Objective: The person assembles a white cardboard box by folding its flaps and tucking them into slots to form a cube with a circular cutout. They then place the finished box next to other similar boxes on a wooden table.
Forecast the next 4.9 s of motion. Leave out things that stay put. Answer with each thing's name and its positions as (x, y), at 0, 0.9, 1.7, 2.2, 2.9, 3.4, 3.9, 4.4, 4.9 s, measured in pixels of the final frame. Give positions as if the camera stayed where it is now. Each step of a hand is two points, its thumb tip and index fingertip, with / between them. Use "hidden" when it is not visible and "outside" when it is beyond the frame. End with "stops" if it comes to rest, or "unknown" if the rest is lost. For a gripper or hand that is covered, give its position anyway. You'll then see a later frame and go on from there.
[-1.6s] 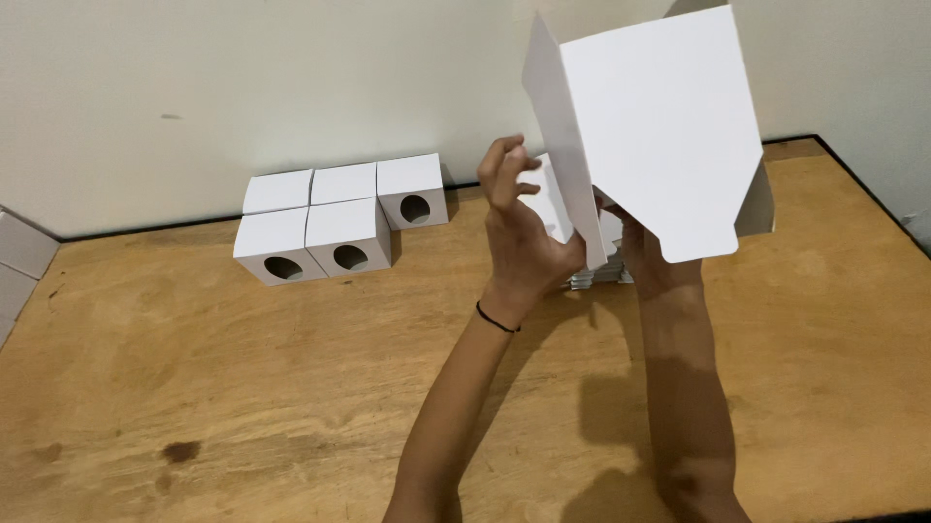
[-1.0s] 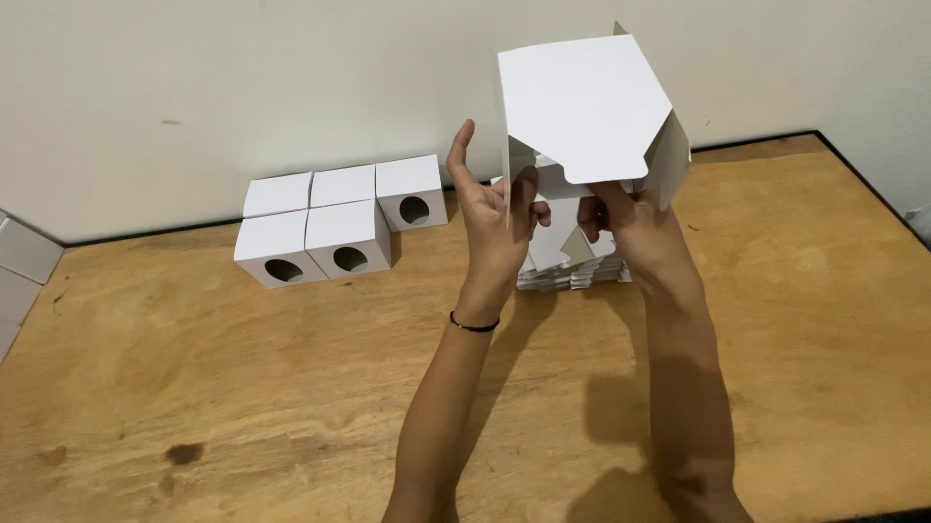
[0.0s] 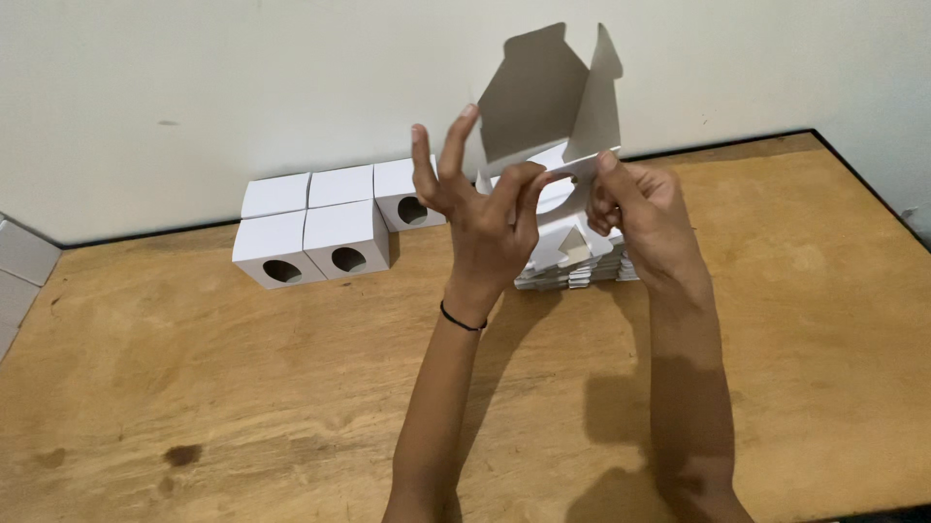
white cardboard box with round cutout: (550, 138) (554, 228) (550, 232) (556, 233) (554, 236) (549, 225) (540, 233) (549, 223) (567, 250)
left hand: (547, 172)/(533, 177) (559, 204)/(549, 222) (539, 204)/(542, 219) (554, 215)/(551, 228) (563, 217)/(561, 227) (559, 217)/(555, 236) (550, 217)/(546, 238) (556, 225)/(551, 243) (537, 219)/(522, 256)
right hand: (602, 153)/(603, 212) (566, 208)/(571, 213) (572, 205)/(577, 210) (574, 215)/(578, 222) (569, 212)/(576, 220) (570, 206)/(585, 218) (576, 207)/(586, 220) (577, 221)/(606, 236) (626, 200)/(638, 231)

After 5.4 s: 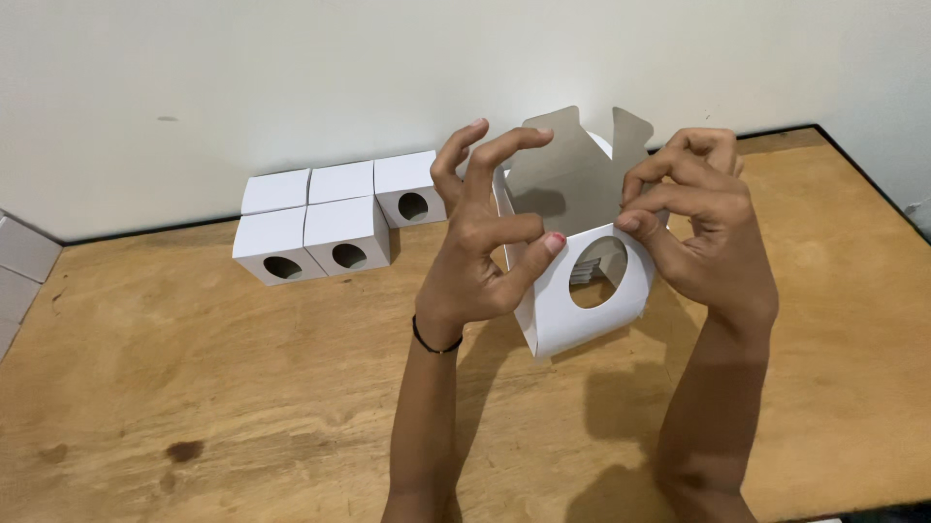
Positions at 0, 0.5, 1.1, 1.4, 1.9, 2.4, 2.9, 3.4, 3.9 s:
white cardboard box with round cutout: (579, 240) (587, 240) (580, 244) (575, 250) (576, 222) (565, 172) (590, 173) (580, 180) (599, 198)
left hand: (559, 230)/(535, 262) (583, 242)/(560, 267) (573, 233)/(558, 260) (567, 227)/(555, 256) (580, 234)/(449, 103) (568, 225)/(471, 102) (582, 232)/(528, 127) (592, 244)/(518, 129) (619, 277)/(597, 173)
right hand: (612, 209)/(624, 232) (609, 217)/(619, 232) (585, 222)/(604, 234) (574, 260)/(576, 224) (600, 213)/(602, 206) (568, 220)/(603, 191) (675, 134)/(686, 114) (634, 174)/(648, 131) (635, 162)/(665, 120)

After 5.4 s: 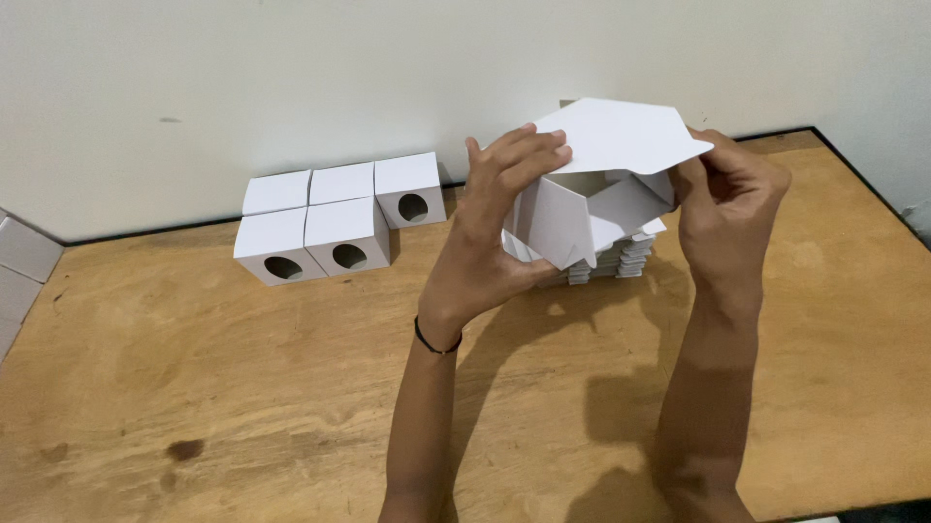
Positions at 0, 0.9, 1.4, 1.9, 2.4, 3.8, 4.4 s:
white cardboard box with round cutout: (599, 177) (590, 170) (574, 163) (567, 162) (568, 159) (580, 180) (584, 199)
left hand: (579, 247)/(564, 159) (572, 239)/(553, 159) (565, 234)/(526, 150) (564, 234)/(516, 146) (559, 232)/(515, 147) (549, 251)/(544, 159) (572, 272)/(541, 149)
right hand: (674, 142)/(663, 172) (652, 142)/(650, 167) (647, 148)/(637, 161) (644, 155)/(632, 166) (654, 159)/(636, 162) (651, 142)/(641, 171) (678, 133)/(654, 122)

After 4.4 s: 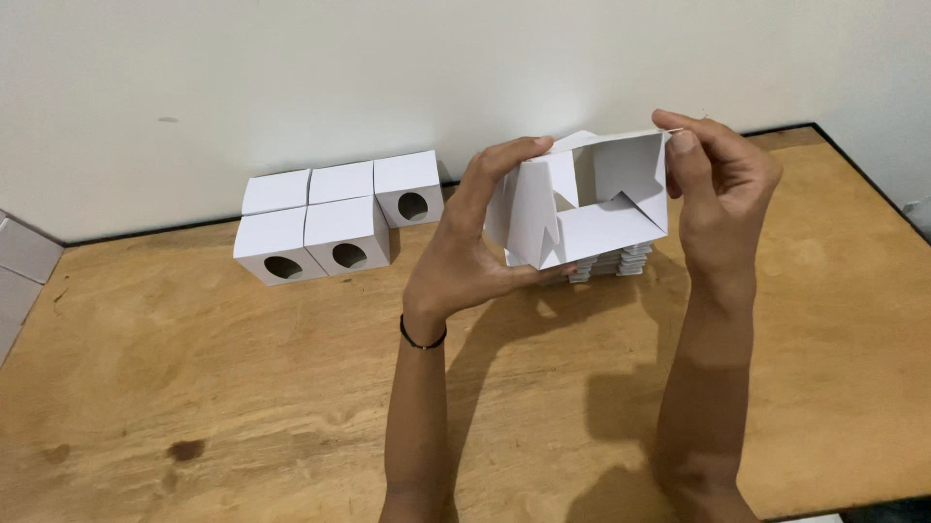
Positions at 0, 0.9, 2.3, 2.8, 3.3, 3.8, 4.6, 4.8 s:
white cardboard box with round cutout: (585, 196) (581, 176) (594, 202) (613, 196) (631, 192) (612, 187) (627, 183) (611, 185)
left hand: (573, 270)/(542, 146) (574, 248)/(509, 114) (561, 185)/(554, 119) (555, 184)/(552, 130) (554, 194)/(555, 137) (538, 193)/(547, 136) (539, 198)/(547, 194) (542, 180)/(546, 175)
right hand: (680, 129)/(655, 118) (647, 169)/(641, 105) (635, 186)/(625, 192) (665, 166)/(654, 189) (714, 153)/(696, 189) (681, 164)/(672, 195) (708, 158)/(694, 200) (686, 162)/(678, 199)

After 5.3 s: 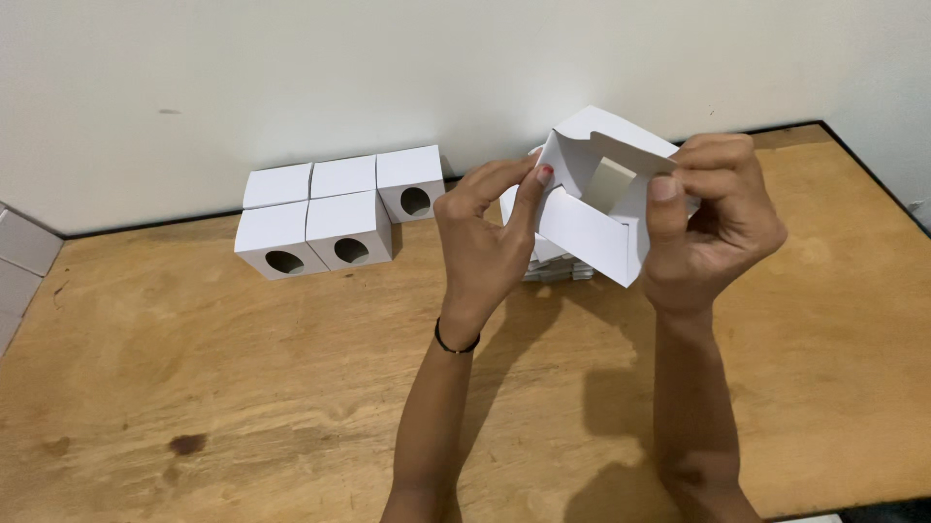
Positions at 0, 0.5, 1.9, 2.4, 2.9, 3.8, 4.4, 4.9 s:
white cardboard box with round cutout: (605, 192) (589, 203) (575, 175) (592, 136) (568, 158) (576, 161) (566, 150) (540, 139)
left hand: (544, 171)/(546, 162) (531, 165)/(534, 150) (516, 162)/(473, 123) (543, 170)/(467, 122) (524, 169)/(507, 112) (580, 211)/(535, 109) (571, 212)/(510, 103) (573, 210)/(512, 151)
right hand: (665, 174)/(662, 192) (641, 189)/(642, 212) (640, 162)/(611, 117) (646, 155)/(655, 87) (623, 188)/(631, 134) (581, 199)/(636, 120) (607, 188)/(639, 90) (610, 173)/(595, 124)

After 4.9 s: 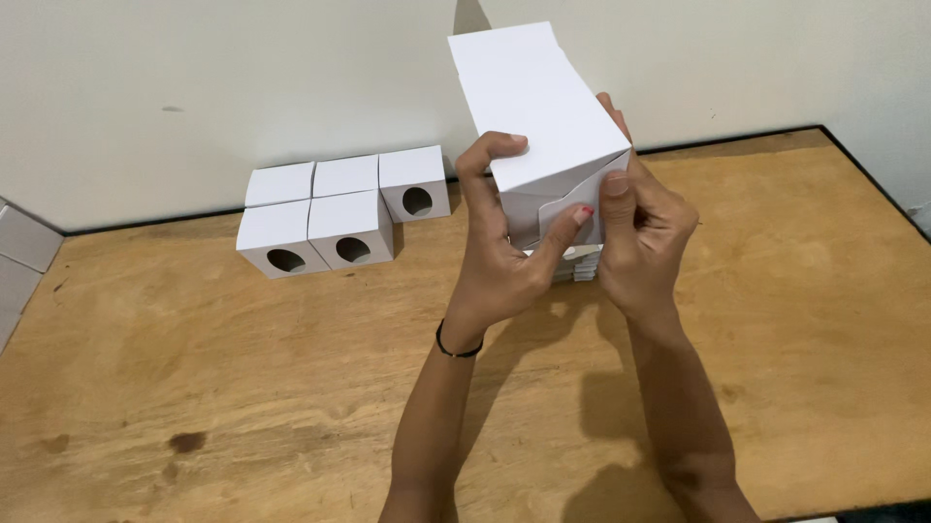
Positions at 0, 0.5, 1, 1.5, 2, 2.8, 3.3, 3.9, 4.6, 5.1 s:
white cardboard box with round cutout: (545, 138) (560, 142) (571, 150) (543, 145) (525, 133) (502, 126) (492, 120) (502, 122) (543, 137) (539, 152)
left hand: (579, 209)/(518, 150) (586, 210)/(531, 151) (593, 211)/(548, 142) (569, 193)/(505, 132) (553, 178)/(481, 134) (526, 175)/(439, 130) (515, 179)/(424, 129) (531, 189)/(441, 136) (554, 190)/(506, 120) (552, 190)/(537, 134)
right hand: (615, 172)/(600, 124) (632, 173)/(634, 122) (646, 165)/(650, 127) (620, 174)/(602, 170) (601, 174)/(597, 129) (606, 170)/(605, 103) (598, 178)/(575, 118) (613, 180)/(586, 128) (565, 194)/(598, 132) (565, 225)/(589, 174)

